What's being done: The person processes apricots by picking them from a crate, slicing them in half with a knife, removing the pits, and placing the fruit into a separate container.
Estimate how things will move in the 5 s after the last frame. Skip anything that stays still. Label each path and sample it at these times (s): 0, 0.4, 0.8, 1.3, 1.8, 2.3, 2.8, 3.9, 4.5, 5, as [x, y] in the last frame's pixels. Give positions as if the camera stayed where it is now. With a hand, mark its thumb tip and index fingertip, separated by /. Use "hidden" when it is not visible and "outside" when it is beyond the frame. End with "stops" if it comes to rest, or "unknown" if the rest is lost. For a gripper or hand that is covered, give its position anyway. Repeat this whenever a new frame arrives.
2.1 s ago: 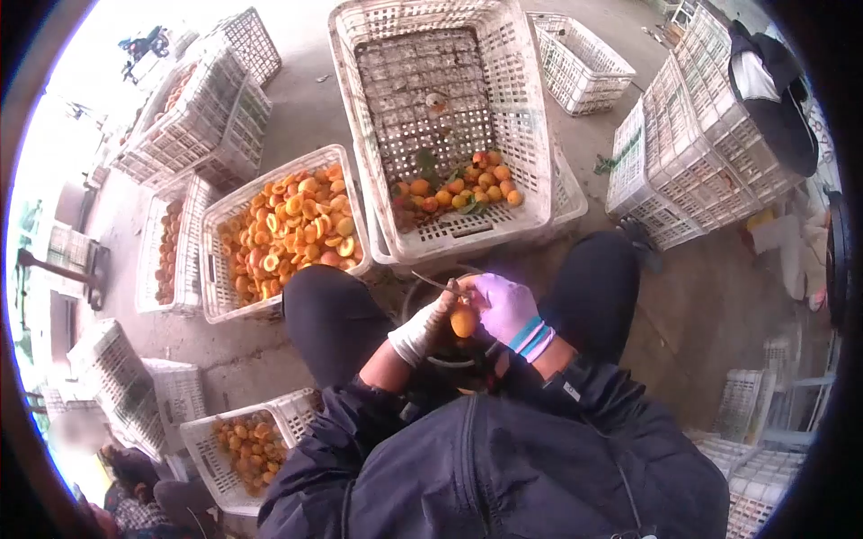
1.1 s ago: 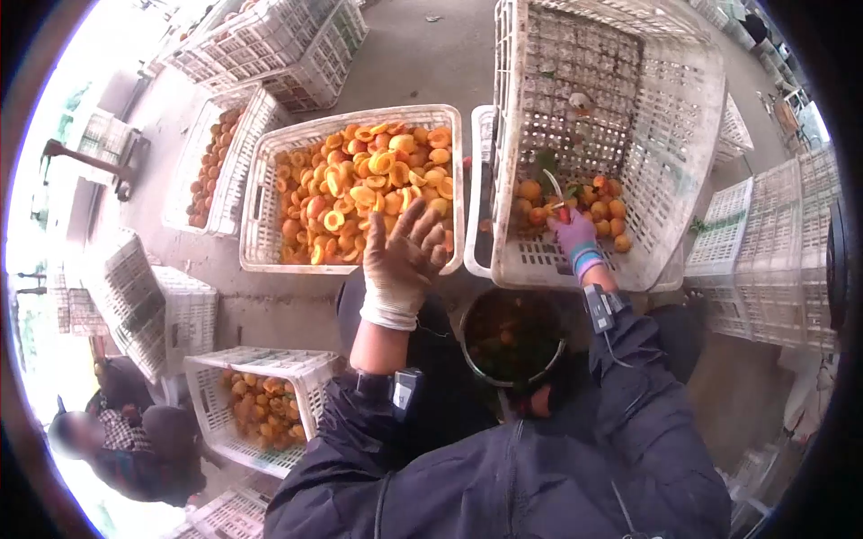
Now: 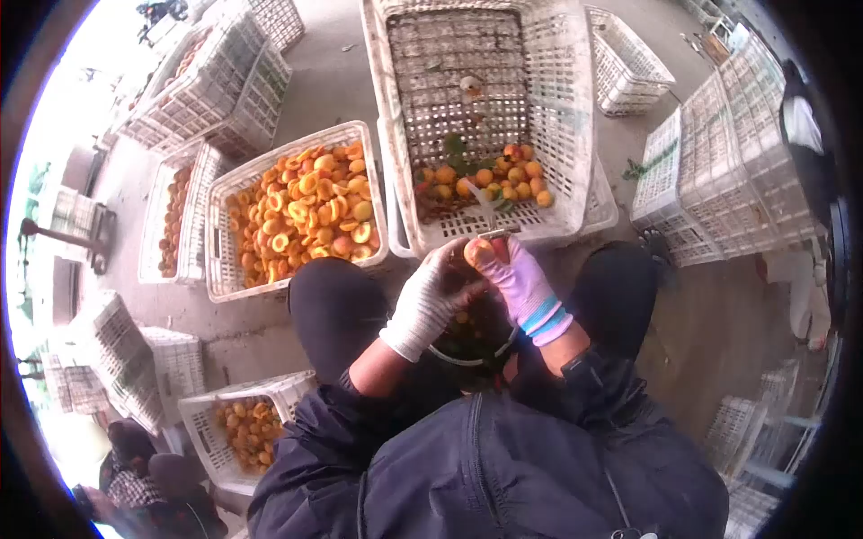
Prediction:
curved knife with red handle: [494, 233] [529, 285] [526, 330] [500, 321] [498, 322] [508, 328] [497, 327] [507, 322] [557, 288] [499, 302]
blushed orange apricot: [479, 252] [503, 301] [495, 302] [467, 293] [478, 306] [491, 309] [480, 305] [496, 329] [508, 322] [486, 324]
left hand: [482, 281]/[465, 236] [512, 320]/[503, 280] [503, 310]/[503, 278] [476, 297]/[474, 267] [480, 314]/[476, 272] [504, 314]/[498, 275] [497, 318]/[486, 274] [509, 324]/[520, 320] [484, 301]/[504, 297] [490, 295]/[513, 296]
right hand: [480, 244]/[480, 239] [526, 307]/[518, 289] [535, 342]/[532, 318] [505, 330]/[511, 316] [501, 331]/[509, 320] [513, 334]/[521, 325] [502, 336]/[512, 329] [503, 342]/[513, 308] [549, 314]/[530, 291] [490, 328]/[495, 298]

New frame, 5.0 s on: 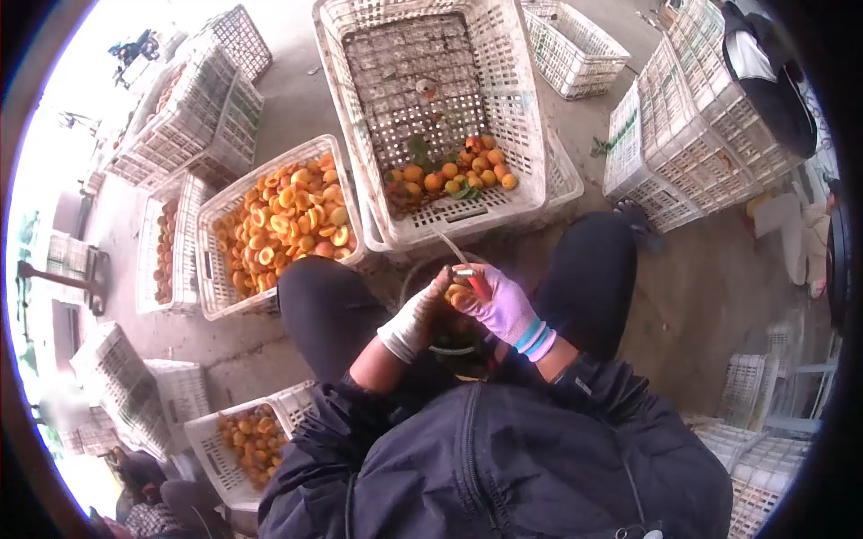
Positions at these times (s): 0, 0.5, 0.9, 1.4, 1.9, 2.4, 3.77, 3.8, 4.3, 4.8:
curved knife with red handle: [465, 269] [460, 180] [436, 174] [441, 163] [449, 246] [466, 273] [437, 280] [437, 280] [467, 293] [470, 263]
yellow-orange apricot: hidden hidden [433, 180] [429, 185] [439, 254] [433, 258] [409, 258] [409, 258] [393, 259] [459, 289]
left hand: [454, 262]/[479, 264] [293, 230]/[338, 206] [326, 221]/[353, 211] [350, 218]/[369, 212] [437, 251]/[438, 235] [427, 256]/[434, 236] [384, 247]/[420, 238] [388, 247]/[420, 239] [374, 246]/[412, 243] [455, 272]/[475, 263]
right hand: [458, 294]/[462, 267] [452, 195]/[459, 189] [432, 177]/[437, 165] [429, 181]/[435, 165] [447, 260]/[449, 228] [477, 277]/[480, 271] [446, 283]/[453, 276] [447, 283]/[453, 276] [470, 302]/[484, 290] [466, 288]/[460, 261]

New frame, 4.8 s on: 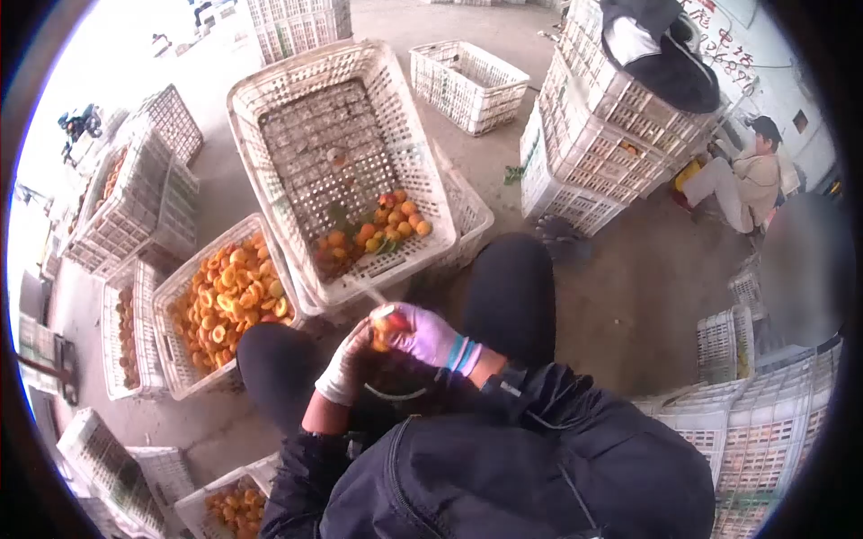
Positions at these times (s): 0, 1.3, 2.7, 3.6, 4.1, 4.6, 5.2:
curved knife with red handle: [386, 309] [402, 304] [357, 233] [357, 221] [408, 297] [400, 303] [398, 290]
yellow-orange apricot: [382, 333] [394, 327] [229, 308] hidden hidden hidden hidden
golden apricot: hidden hidden hidden [349, 241] [387, 318] [370, 322] [378, 336]
left hand: [372, 318]/[392, 308] [399, 342]/[387, 320] [198, 307]/[227, 274] [302, 290]/[285, 265] [396, 330]/[380, 296] [373, 323]/[361, 301] [397, 343]/[378, 309]
right hand: [387, 330]/[378, 308] [399, 308]/[397, 319] [354, 243]/[357, 242] [345, 237]/[354, 234] [410, 300]/[402, 308] [391, 319]/[402, 301] [397, 293]/[405, 284]

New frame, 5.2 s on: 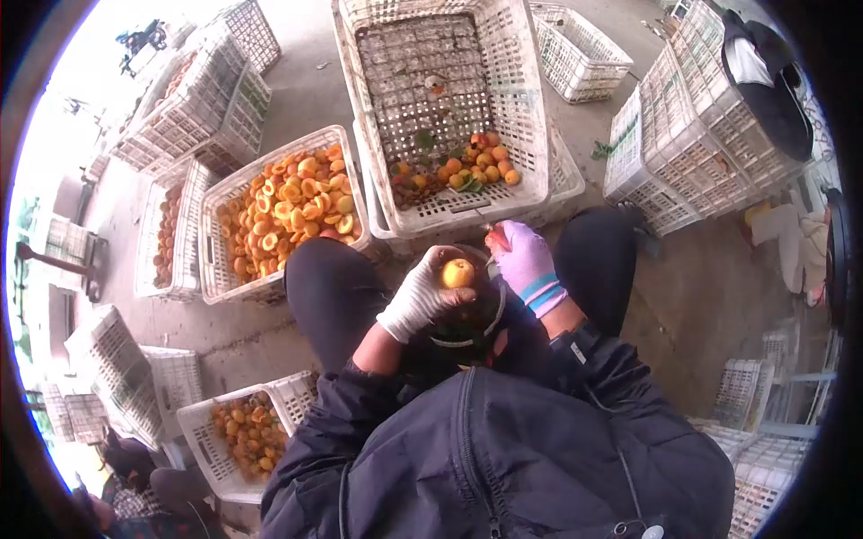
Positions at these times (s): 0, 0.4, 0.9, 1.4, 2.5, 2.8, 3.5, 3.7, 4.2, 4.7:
curved knife with red handle: [489, 230] [478, 256] [469, 268] [459, 268] [439, 268] [477, 266] [419, 277] [447, 243] [492, 233] [475, 248]
golden apricot: [457, 274] [440, 250] [437, 249] [435, 254] [404, 244] [406, 241] [429, 272] [432, 268] [461, 264] [466, 272]
left hand: [476, 286]/[463, 245] [449, 253]/[442, 224] [446, 254]/[441, 223] [439, 253]/[438, 226] [386, 232]/[428, 228] [381, 230]/[423, 222] [418, 243]/[436, 251] [416, 238]/[446, 246] [435, 238]/[463, 253] [456, 253]/[479, 262]
right hand: [488, 233]/[497, 226] [485, 266]/[488, 259] [473, 275]/[477, 270] [459, 271]/[467, 267] [445, 271]/[456, 266] [467, 282]/[478, 269] [423, 276]/[430, 250] [444, 250]/[441, 237] [489, 247]/[472, 234] [468, 263]/[463, 249]

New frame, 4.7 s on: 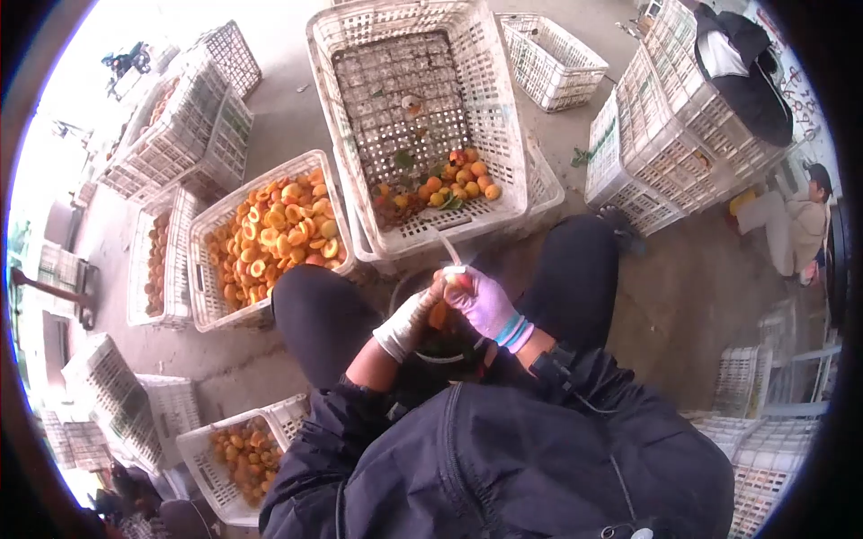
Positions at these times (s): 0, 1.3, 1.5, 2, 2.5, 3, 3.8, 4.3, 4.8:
curved knife with red handle: [456, 267] [423, 188] [404, 188] [408, 195] [434, 228] [442, 278] [431, 282] [430, 284] [419, 289]
greenish-yellow apricot: hidden hidden hidden [408, 207] [413, 246] [406, 259] [409, 266] [409, 267] [401, 276]
left hand: [438, 273]/[462, 280] [285, 243]/[315, 221] [297, 236]/[323, 221] [326, 230]/[345, 223] [421, 253]/[404, 226] [392, 255]/[409, 240] [421, 269]/[404, 243] [400, 258]/[407, 244] [378, 254]/[399, 243]
right hand: [450, 282]/[445, 268] [418, 197]/[421, 193] [404, 193]/[406, 186] [405, 208]/[411, 185] [429, 246]/[425, 232] [452, 281]/[451, 275] [434, 283]/[443, 279] [436, 284]/[446, 282] [425, 289]/[436, 286]

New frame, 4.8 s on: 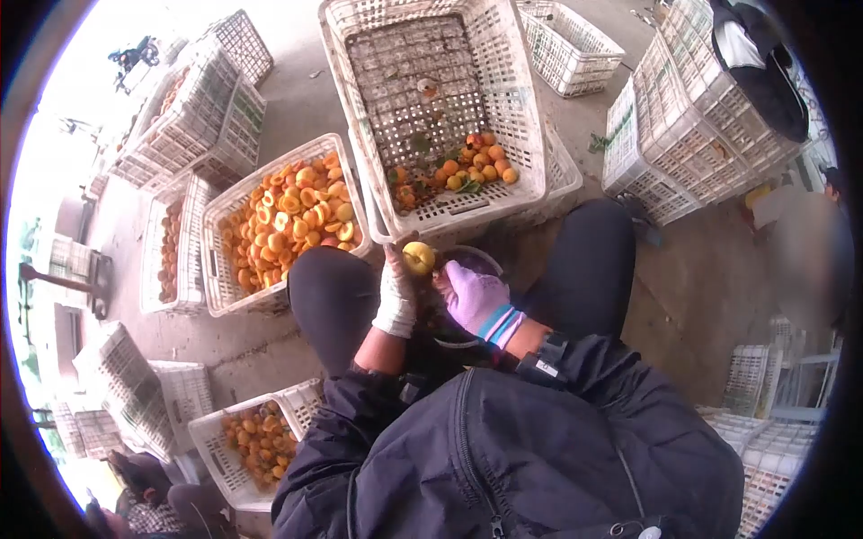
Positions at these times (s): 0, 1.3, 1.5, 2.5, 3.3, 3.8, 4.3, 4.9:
curved knife with red handle: [437, 272] [423, 264] [423, 264] [422, 229] [465, 212] [435, 196] [441, 211] [413, 203]
greenish-yellow apricot: [418, 259] [403, 248] [398, 247] [411, 250] [412, 260] [414, 246] [430, 252] [398, 247]
left hand: [395, 236]/[416, 225] [379, 238]/[414, 228] [372, 236]/[412, 228] [404, 240]/[415, 230] [384, 231]/[432, 233] [429, 247]/[413, 229] [436, 260]/[432, 252] [399, 239]/[401, 240]
right hand: [442, 272]/[454, 269] [434, 268]/[439, 260] [437, 274]/[443, 265] [414, 234]/[421, 237] [467, 201]/[453, 230] [436, 183]/[426, 211] [446, 203]/[432, 237] [402, 201]/[408, 221]

